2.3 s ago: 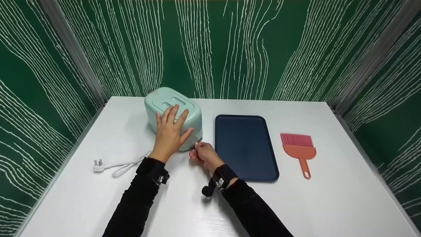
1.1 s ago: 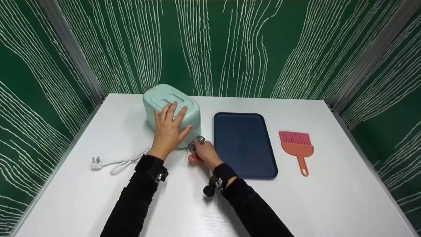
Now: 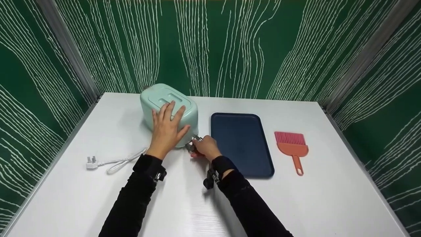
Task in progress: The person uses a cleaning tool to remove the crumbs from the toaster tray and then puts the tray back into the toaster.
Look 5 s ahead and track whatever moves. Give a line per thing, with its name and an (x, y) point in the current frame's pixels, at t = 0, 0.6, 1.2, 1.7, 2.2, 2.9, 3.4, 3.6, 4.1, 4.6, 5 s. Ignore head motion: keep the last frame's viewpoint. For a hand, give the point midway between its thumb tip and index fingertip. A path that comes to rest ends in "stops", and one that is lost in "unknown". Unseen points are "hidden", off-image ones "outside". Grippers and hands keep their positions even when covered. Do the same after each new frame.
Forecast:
metal crumb tray: (193, 142) (193, 141) (194, 142) (194, 142) (195, 144) (197, 145) stops
right hand: (204, 142) (204, 142) (204, 145) (205, 146) (207, 148) (211, 150) (212, 152) (213, 153) stops

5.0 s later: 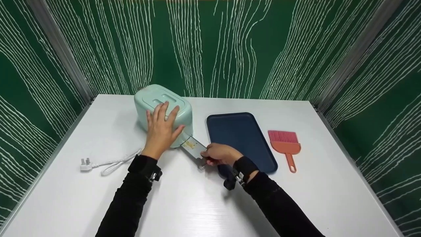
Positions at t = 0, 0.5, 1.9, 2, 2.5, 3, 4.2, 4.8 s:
metal crumb tray: (195, 147) (196, 148) (200, 149) (200, 149) (202, 149) (207, 148) (220, 135) (224, 130)
right hand: (210, 153) (211, 154) (218, 157) (218, 157) (221, 158) (226, 157) (238, 145) (241, 141)

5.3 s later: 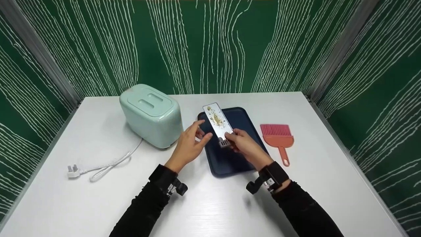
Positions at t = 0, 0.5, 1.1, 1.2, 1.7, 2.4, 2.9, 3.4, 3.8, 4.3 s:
left hand: (217, 127) (224, 128) (229, 131) (230, 132) (229, 132) (230, 136) (229, 136) (227, 138) stops
right hand: (234, 134) (231, 134) (230, 137) (229, 137) (230, 135) (231, 137) (246, 133) (273, 129) (293, 140) (292, 151)

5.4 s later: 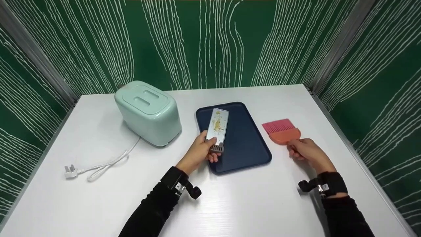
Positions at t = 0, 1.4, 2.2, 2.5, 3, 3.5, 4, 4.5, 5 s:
metal crumb tray: (218, 128) (218, 130) (218, 134) (215, 137) (210, 143) (213, 140) (215, 134) (217, 132) (218, 132)
orange hand brush with pink bristles: (284, 134) (269, 121) (256, 120) (245, 123) (232, 127) (235, 126) (239, 125) (244, 124) (251, 123)
right hand: (297, 145) (284, 133) (272, 132) (264, 133) (251, 137) (254, 136) (257, 134) (262, 133) (268, 132)

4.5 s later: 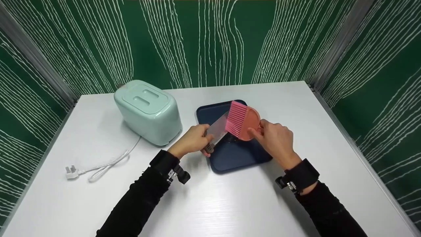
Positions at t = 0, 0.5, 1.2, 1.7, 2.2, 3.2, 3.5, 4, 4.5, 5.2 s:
metal crumb tray: (218, 131) (219, 131) (219, 131) (221, 133) (220, 130) (215, 134) (211, 137) (214, 131) (218, 130) (223, 129)
orange hand brush with pink bristles: (245, 122) (251, 121) (255, 115) (252, 113) (252, 121) (243, 126) (235, 129) (239, 129) (246, 126) (257, 121)
right hand: (264, 131) (269, 130) (274, 124) (270, 123) (271, 129) (262, 136) (255, 138) (260, 137) (266, 133) (276, 129)

